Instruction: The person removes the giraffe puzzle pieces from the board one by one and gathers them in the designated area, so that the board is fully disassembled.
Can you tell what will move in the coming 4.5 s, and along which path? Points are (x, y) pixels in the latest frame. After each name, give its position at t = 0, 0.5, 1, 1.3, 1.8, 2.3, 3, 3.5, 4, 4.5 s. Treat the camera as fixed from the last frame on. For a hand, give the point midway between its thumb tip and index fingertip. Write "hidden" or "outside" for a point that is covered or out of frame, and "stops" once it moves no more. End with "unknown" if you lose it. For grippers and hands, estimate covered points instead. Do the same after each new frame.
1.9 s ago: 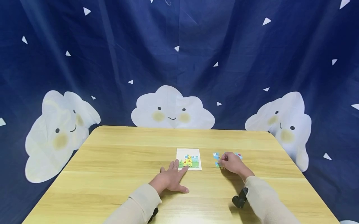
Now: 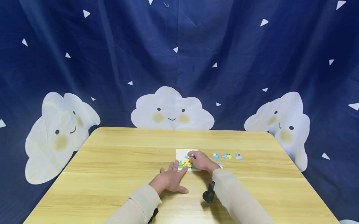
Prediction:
yellow giraffe body puzzle piece: (188, 160) (188, 160) (188, 158) (189, 158) (204, 157) (225, 161) (230, 165) stops
right hand: (188, 157) (188, 157) (188, 156) (189, 155) (205, 153) (226, 158) (230, 164) (227, 161) (215, 158) (201, 157)

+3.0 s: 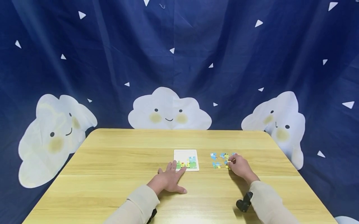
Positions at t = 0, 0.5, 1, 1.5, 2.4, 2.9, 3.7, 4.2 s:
right hand: (228, 164) (225, 161) (213, 158) (199, 158) (188, 160) stops

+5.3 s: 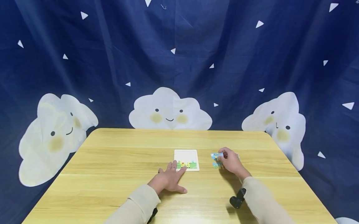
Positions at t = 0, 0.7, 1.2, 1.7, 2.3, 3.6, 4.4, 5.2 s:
light blue puzzle piece: (219, 156) (238, 162) stops
right hand: (218, 156) (238, 163) (239, 163) (240, 160) (217, 159) (180, 163) stops

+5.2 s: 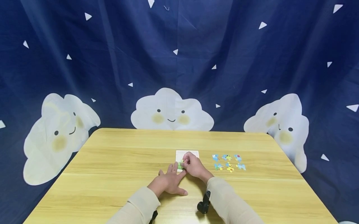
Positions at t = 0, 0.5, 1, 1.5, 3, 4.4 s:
green tree corner puzzle piece: (181, 165) (188, 164) (203, 165) (215, 172) (220, 177) hidden
right hand: (181, 163) (188, 160) (202, 161) (214, 169) (215, 170) (189, 164)

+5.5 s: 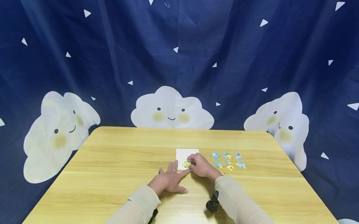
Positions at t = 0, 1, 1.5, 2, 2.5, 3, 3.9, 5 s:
yellow and green giraffe legs puzzle piece: (186, 164) (186, 164) (186, 164) (186, 164) (188, 162) (195, 161) (219, 165) (232, 176)
right hand: (187, 164) (189, 165) (188, 165) (189, 164) (190, 163) (196, 161) (221, 164) (234, 175)

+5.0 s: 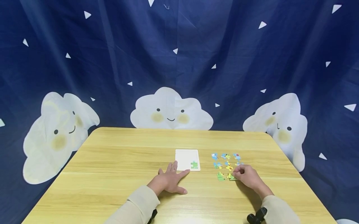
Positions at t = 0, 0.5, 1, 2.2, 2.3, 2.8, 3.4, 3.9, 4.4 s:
green grass corner puzzle piece: (194, 165) (194, 165) (194, 165) (195, 165) (194, 165) (194, 164) (194, 163) (207, 163) (228, 165)
right hand: (233, 176) (234, 175) (230, 171) (194, 166) (193, 166) (193, 165) (194, 162) (207, 162) (226, 164)

